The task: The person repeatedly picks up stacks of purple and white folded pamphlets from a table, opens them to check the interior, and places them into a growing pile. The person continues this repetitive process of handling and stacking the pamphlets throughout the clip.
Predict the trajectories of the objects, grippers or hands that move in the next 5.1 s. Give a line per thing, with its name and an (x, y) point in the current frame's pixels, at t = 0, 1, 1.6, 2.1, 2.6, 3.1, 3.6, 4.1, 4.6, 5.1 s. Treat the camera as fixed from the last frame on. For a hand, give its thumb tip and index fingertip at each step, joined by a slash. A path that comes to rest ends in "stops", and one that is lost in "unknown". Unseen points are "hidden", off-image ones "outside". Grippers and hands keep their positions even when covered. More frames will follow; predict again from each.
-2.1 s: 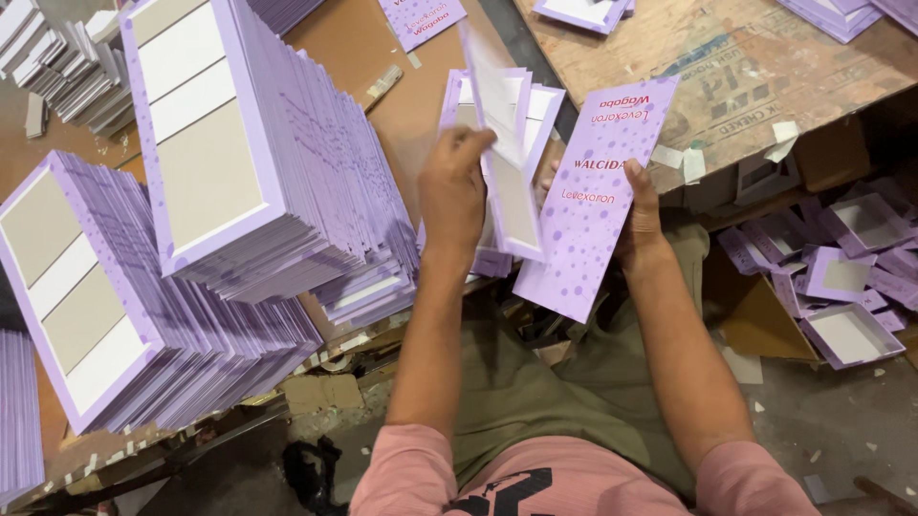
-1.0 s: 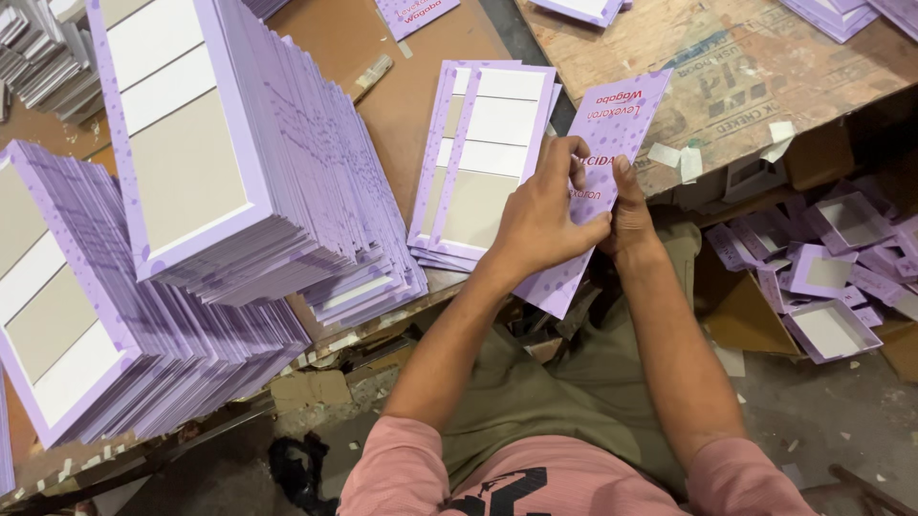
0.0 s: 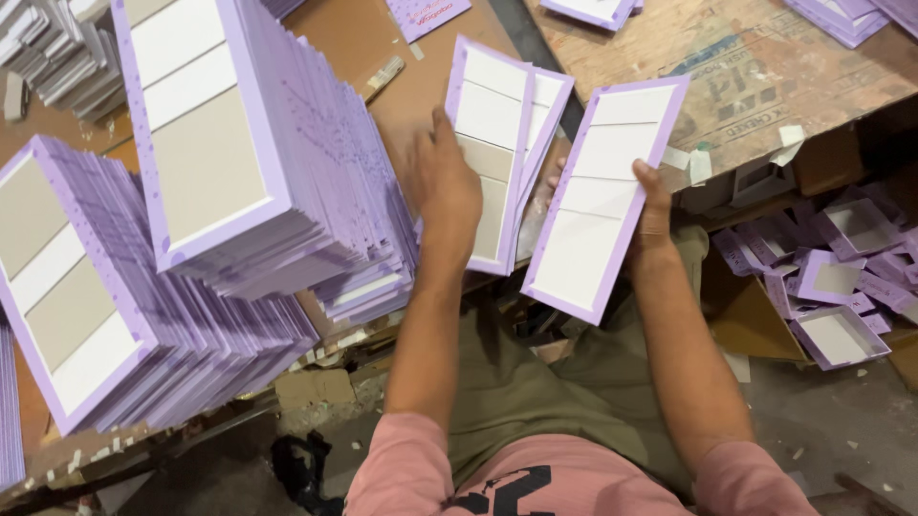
thin stack of purple and white pamphlets: (509, 169) (506, 171) (514, 83) (530, 115) (621, 97) (317, 274) (6, 322) outside (107, 317) (226, 405)
purple and white pamphlet: (605, 198) (505, 168) hidden hidden hidden hidden hidden hidden hidden hidden
left hand: (457, 149)/(436, 109) (493, 125)/(459, 147) (496, 118)/(466, 93) (528, 157)/(489, 129) (539, 213)/(504, 181) (237, 498)/(233, 381) outside/(35, 420) outside outside unknown
right hand: (638, 164)/(588, 147) (517, 154)/(552, 135) (546, 120)/(586, 57) (553, 157)/(571, 105) (585, 195)/(617, 149) (427, 392)/(411, 291) (477, 314)/(469, 248) (497, 287)/(493, 231) (418, 402)/(402, 330) (377, 466)/(339, 409)

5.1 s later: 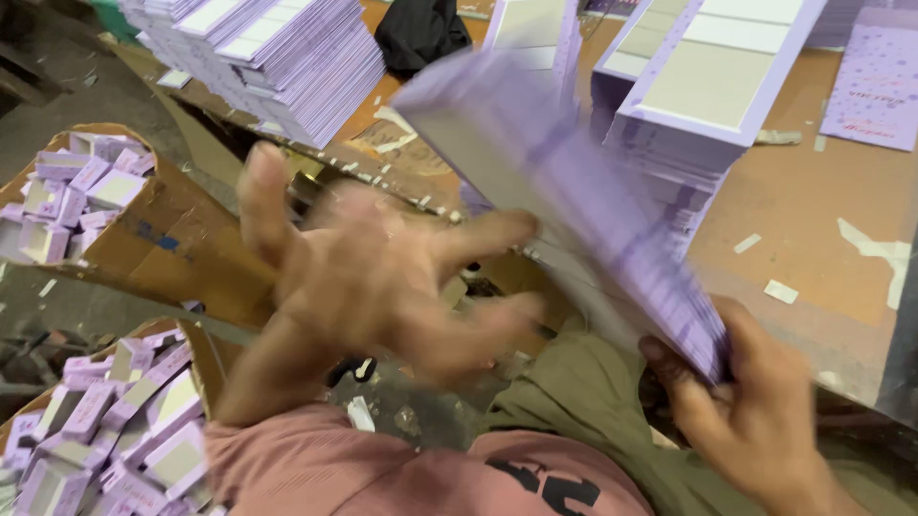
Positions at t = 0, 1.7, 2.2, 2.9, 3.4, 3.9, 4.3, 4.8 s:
thin stack of purple and white pamphlets: (567, 215) (606, 46) stops
thick stack of purple pamphlets: hidden hidden outside outside outside (859, 327) (877, 329) (869, 335)
left hand: (508, 226)/(471, 230) (552, 147)/(539, 114) (821, 406)/(855, 402) (830, 430)/(858, 422) outside (890, 320)/(874, 248) (874, 290)/(879, 260) (863, 295)/(837, 270)
right hand: (658, 349)/(678, 294) (803, 449)/(804, 431) outside outside outside (765, 394)/(858, 409) (868, 374)/(916, 344) (842, 346)/(916, 326)

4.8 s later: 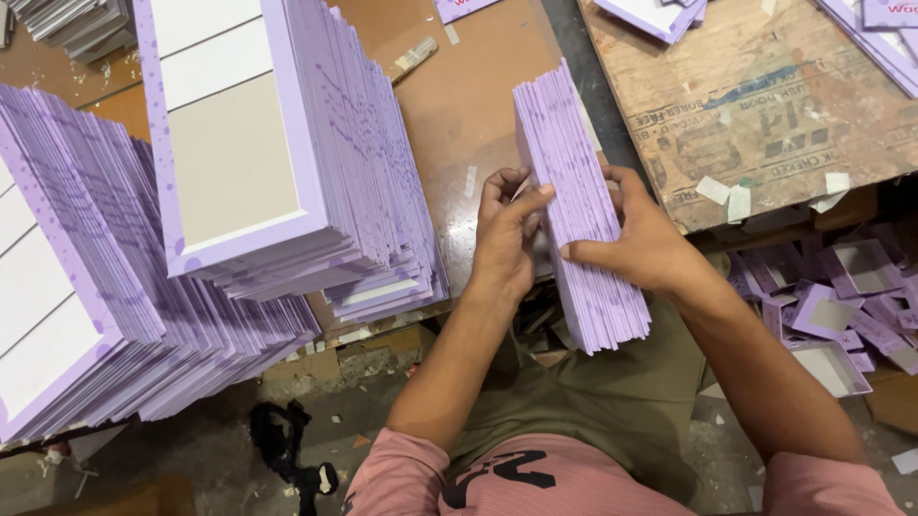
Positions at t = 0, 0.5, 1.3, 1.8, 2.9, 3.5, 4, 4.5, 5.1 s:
thick stack of purple pamphlets: (581, 208) (597, 206) (594, 209) (577, 209) (556, 213) (561, 211) stops
purple and white pamphlet: hidden (541, 223) (475, 220) (475, 220) (475, 220) hidden hidden hidden hidden
purple and white pamphlet: hidden hidden hidden (527, 221) (437, 210) (467, 231) stops
left hand: (547, 191)/(519, 173) (533, 194)/(490, 168) (582, 237)/(537, 188) (524, 230)/(494, 193) (472, 233)/(429, 178) (537, 205)/(487, 168) (530, 211)/(492, 172) (536, 202)/(487, 164) (468, 236)/(427, 189)
right hand: (569, 251)/(601, 169) (590, 243)/(616, 169) (587, 247)/(611, 168) (560, 252)/(600, 160) (546, 257)/(576, 173) (550, 256)/(580, 173) stops

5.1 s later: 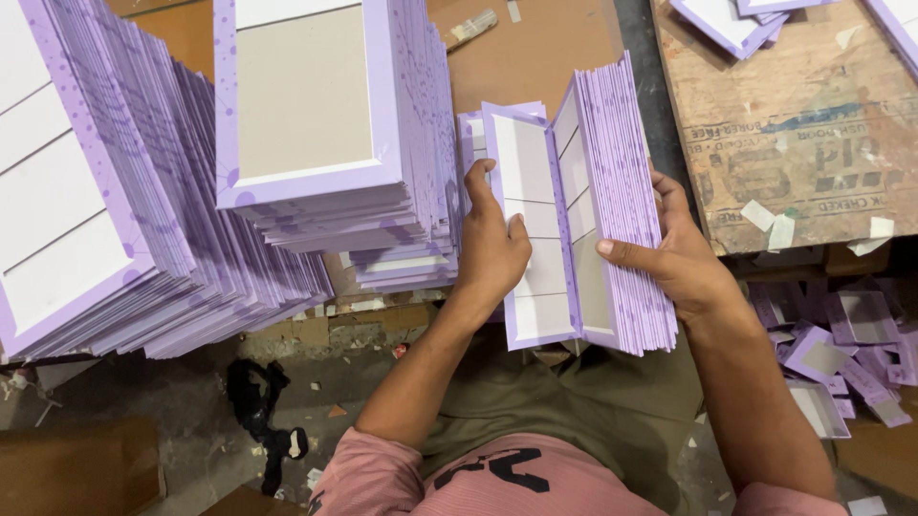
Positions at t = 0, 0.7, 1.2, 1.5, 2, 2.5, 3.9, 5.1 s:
purple and white pamphlet: (531, 225) (553, 161) (462, 338) (472, 382) (492, 284) (505, 249) (515, 239) (515, 239)
left hand: (515, 217)/(483, 160) (518, 202)/(495, 159) (441, 421)/(442, 420) (479, 422)/(507, 404) (517, 366)/(538, 361) (554, 314)/(569, 352) (598, 291)/(576, 262) (587, 282)/(570, 237)

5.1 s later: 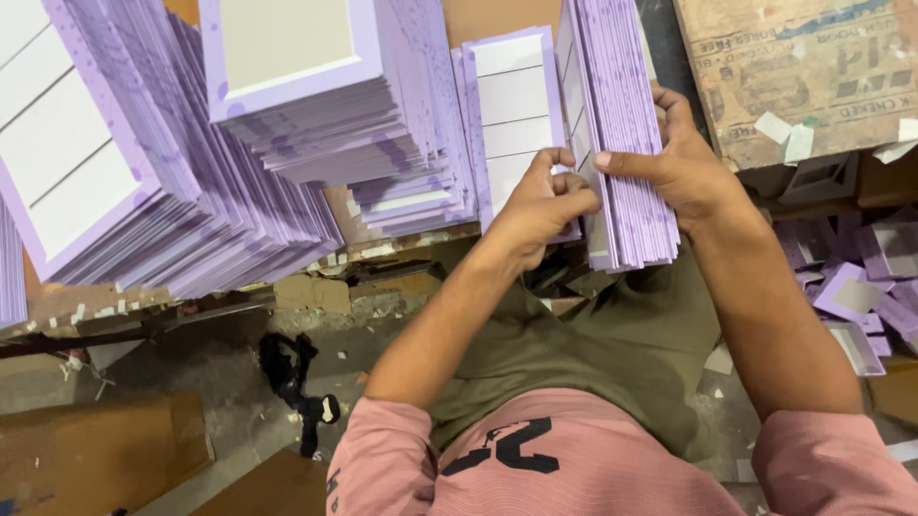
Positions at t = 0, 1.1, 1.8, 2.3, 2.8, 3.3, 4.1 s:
purple and white pamphlet: hidden (538, 96) (531, 150) stops
purple and white pamphlet: hidden hidden hidden hidden (533, 146) (492, 61) (464, 57)
left hand: (593, 200)/(574, 160) (550, 201)/(532, 128) (590, 151)/(550, 111) (587, 141)/(546, 107) (511, 158)/(487, 113) (479, 123)/(454, 103) (507, 103)/(491, 120)

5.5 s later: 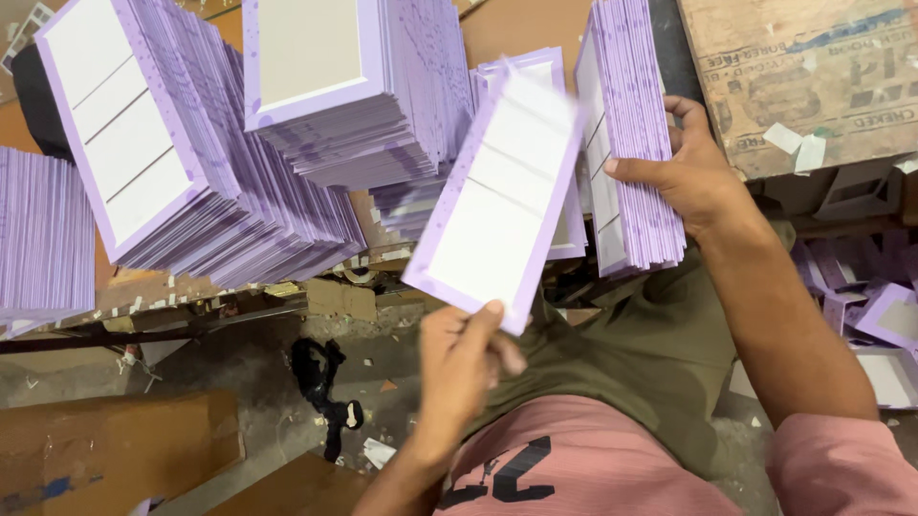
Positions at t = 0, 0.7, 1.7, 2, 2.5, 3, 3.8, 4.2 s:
purple and white pamphlet: (496, 193) (529, 150) (508, 151) (508, 151) (508, 151) (508, 151) hidden hidden
purple and white pamphlet: hidden hidden (567, 148) (540, 137) (529, 162) (656, 167) (515, 135) (524, 147)
left hand: (495, 298)/(519, 313) (576, 231)/(583, 263) (573, 212)/(558, 179) (546, 220)/(544, 175) (569, 229)/(548, 182) (533, 156)/(542, 119) (499, 164)/(468, 130) (600, 143)/(573, 110)

